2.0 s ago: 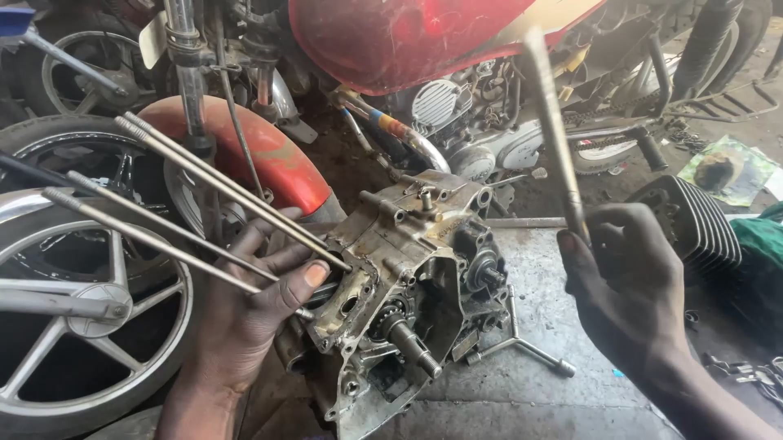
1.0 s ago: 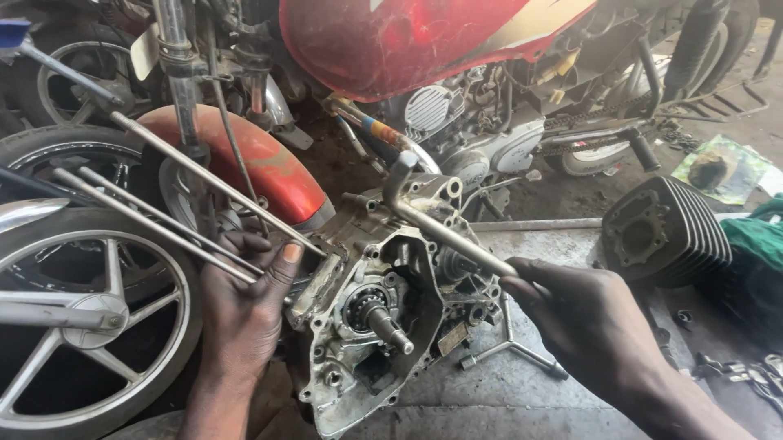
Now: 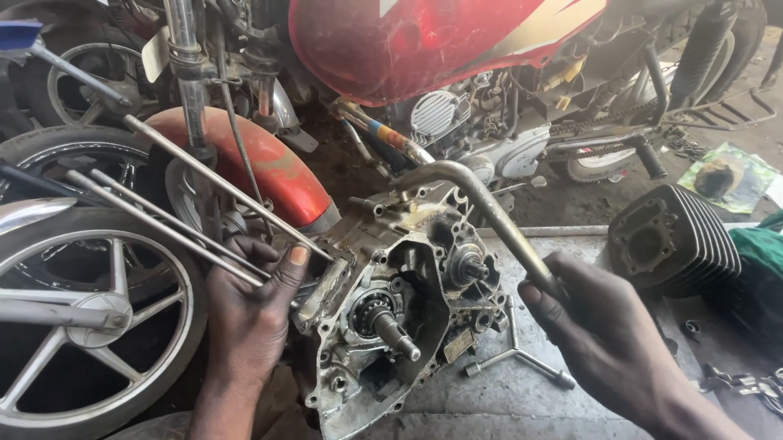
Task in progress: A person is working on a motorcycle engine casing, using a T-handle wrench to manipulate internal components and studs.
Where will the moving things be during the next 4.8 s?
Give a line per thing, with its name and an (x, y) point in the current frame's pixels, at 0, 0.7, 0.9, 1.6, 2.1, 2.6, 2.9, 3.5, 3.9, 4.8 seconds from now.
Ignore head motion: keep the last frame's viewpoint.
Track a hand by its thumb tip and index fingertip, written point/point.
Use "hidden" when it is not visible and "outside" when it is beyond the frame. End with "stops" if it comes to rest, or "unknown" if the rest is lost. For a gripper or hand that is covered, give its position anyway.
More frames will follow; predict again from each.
L-shaped socket wrench: (504, 226) (454, 250) (455, 247) (522, 223) (526, 228) (540, 254) (577, 297) (572, 319) stops
Y-shaped three-way socket wrench: (515, 352) (515, 352) (515, 352) (515, 352) (515, 352) (515, 352) (515, 352) (520, 349) (575, 298) (536, 336)
right hand: (521, 295)/(552, 323) (527, 319)/(534, 344) (500, 296)/(520, 330) (550, 277)/(539, 315) (546, 262)/(538, 300) (551, 270)/(554, 290) (588, 311)/(605, 327) (514, 360)/(506, 344) (571, 313)/(560, 303) (540, 340)/(557, 350)

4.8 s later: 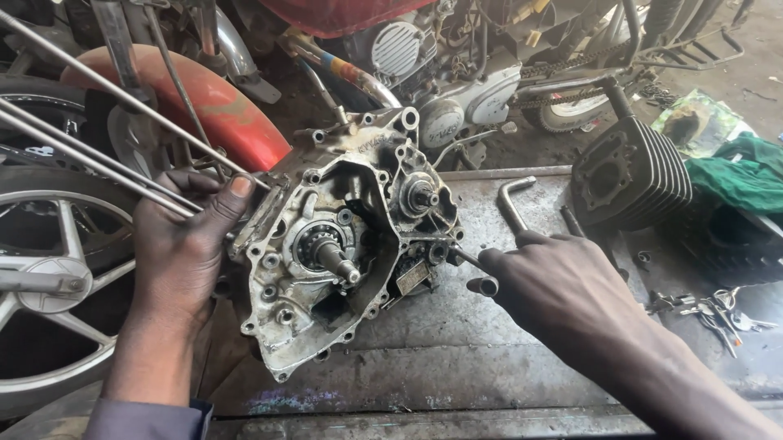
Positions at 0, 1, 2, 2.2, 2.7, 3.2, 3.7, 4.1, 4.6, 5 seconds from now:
Y-shaped three-way socket wrench: (489, 269) (479, 265) (477, 267) (483, 275) (492, 288) (472, 303) (462, 301) stops
left hand: (242, 184)/(213, 189) (248, 185)/(218, 192) (247, 183)/(216, 194) (246, 182)/(215, 194) (248, 183)/(218, 192) (210, 251)/(234, 163) (227, 191)/(224, 184) (232, 182)/(226, 169) (228, 179)/(229, 173) (230, 182)/(233, 176)
right hand: (498, 277)/(513, 286) (473, 271)/(509, 311) (470, 279)/(514, 293) (492, 300)/(504, 294) (499, 297)/(502, 268) (495, 293)/(497, 280) (481, 295)/(489, 272) (445, 233)/(453, 229) (411, 198)/(436, 241) (428, 221)/(435, 213)

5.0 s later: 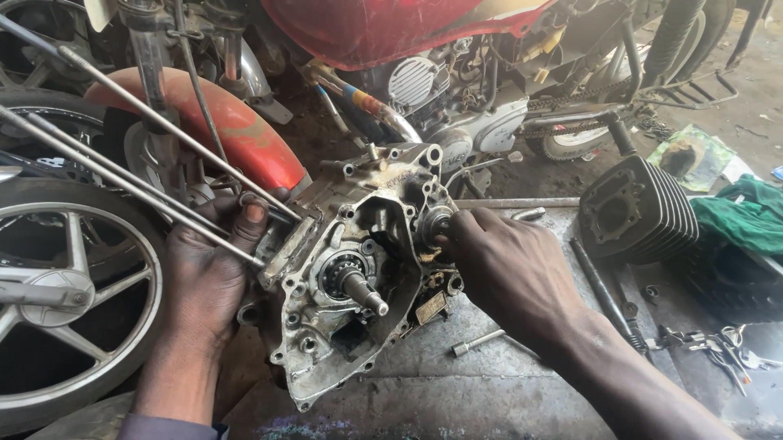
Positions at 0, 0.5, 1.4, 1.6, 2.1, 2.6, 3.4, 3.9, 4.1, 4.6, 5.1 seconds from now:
right hand: (448, 248)/(456, 240) (437, 239)/(471, 262) (439, 245)/(454, 234) (439, 230)/(480, 269) (437, 241)/(433, 247) (440, 244)/(469, 245) (440, 239)/(471, 247) (441, 227)/(443, 255) (438, 230)/(467, 262) (439, 242)/(453, 234) (439, 234)/(468, 253)

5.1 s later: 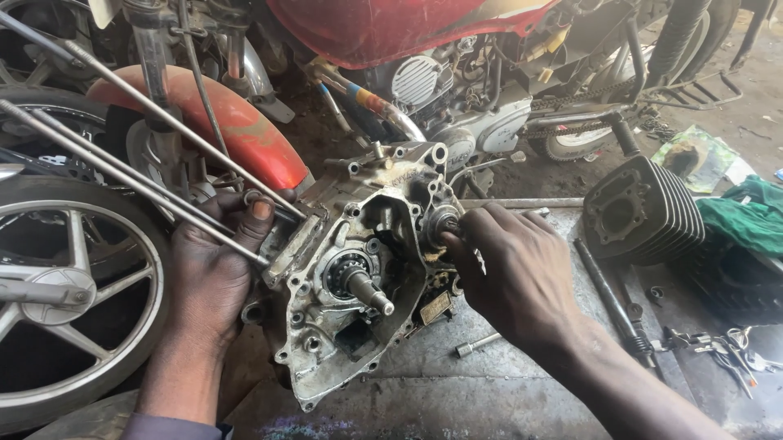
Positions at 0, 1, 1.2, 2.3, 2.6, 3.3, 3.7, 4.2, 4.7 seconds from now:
right hand: (444, 235)/(473, 254) (444, 237)/(471, 254) (445, 240)/(463, 239) (446, 239)/(466, 243) (443, 228)/(473, 257) (443, 239)/(471, 243) (442, 235)/(467, 244) (443, 236)/(469, 243) (446, 231)/(473, 260)

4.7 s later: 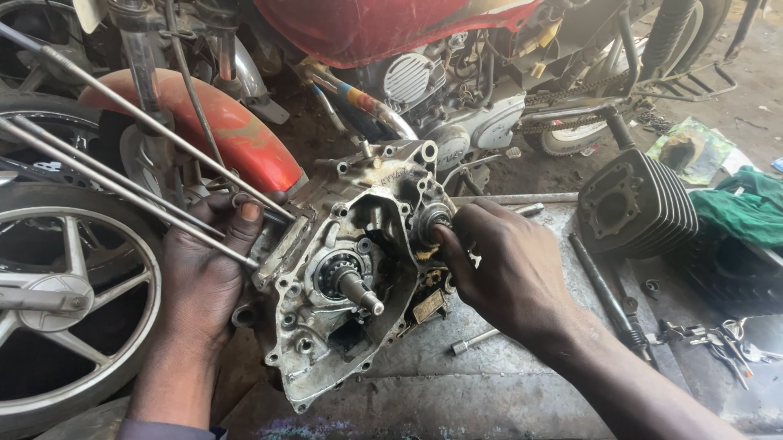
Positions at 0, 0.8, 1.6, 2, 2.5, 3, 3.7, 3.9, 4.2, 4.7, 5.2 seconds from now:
left hand: (256, 205)/(258, 202) (258, 205)/(257, 203) (257, 208)/(253, 203) (256, 207)/(255, 202) (252, 205)/(258, 201) (255, 205)/(259, 201) (255, 205)/(257, 201) (256, 204)/(260, 199) (255, 207)/(251, 198) (262, 211)/(265, 203) (273, 222)/(255, 220)
right hand: (438, 229)/(466, 257) (440, 228)/(453, 262) (439, 239)/(456, 260) (436, 232)/(470, 269) (434, 240)/(451, 235) (435, 231)/(456, 249) (440, 244)/(447, 234) (446, 246)/(465, 246) (448, 243)/(471, 251) (498, 200)/(479, 192) (478, 207)/(467, 183)

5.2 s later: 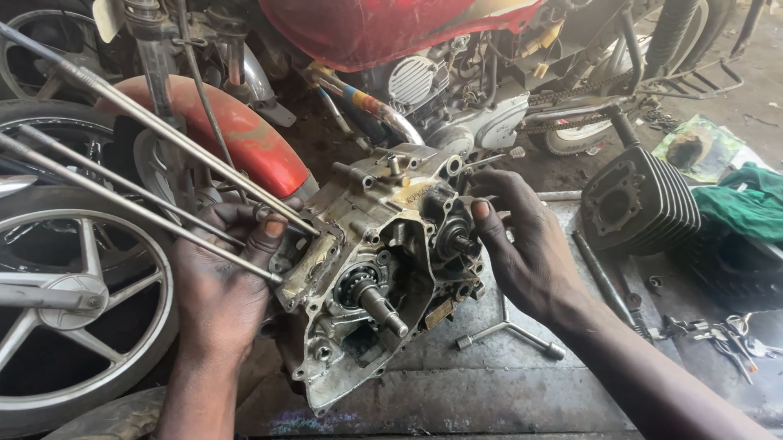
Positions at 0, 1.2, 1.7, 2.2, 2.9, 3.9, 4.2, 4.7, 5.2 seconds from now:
metal engine crankcase with long studs: (373, 257) (430, 254) (424, 248) (426, 244) (433, 246) (434, 250) (440, 253) (433, 254) (424, 252)
left hand: (280, 222)/(262, 220) (316, 296)/(330, 207) (340, 254)/(331, 197) (362, 218)/(311, 171) (368, 265)/(313, 145) (374, 235)/(295, 159) (391, 291)/(326, 157) (376, 258)/(340, 166) (360, 236)/(304, 163)
right hand: (477, 206)/(467, 183) (541, 177)/(508, 179) (521, 185)/(505, 158) (520, 179)/(500, 157) (531, 190)/(507, 164) (540, 198)/(509, 163) (564, 195)/(505, 193) (544, 229)/(512, 214) (548, 221)/(506, 225)

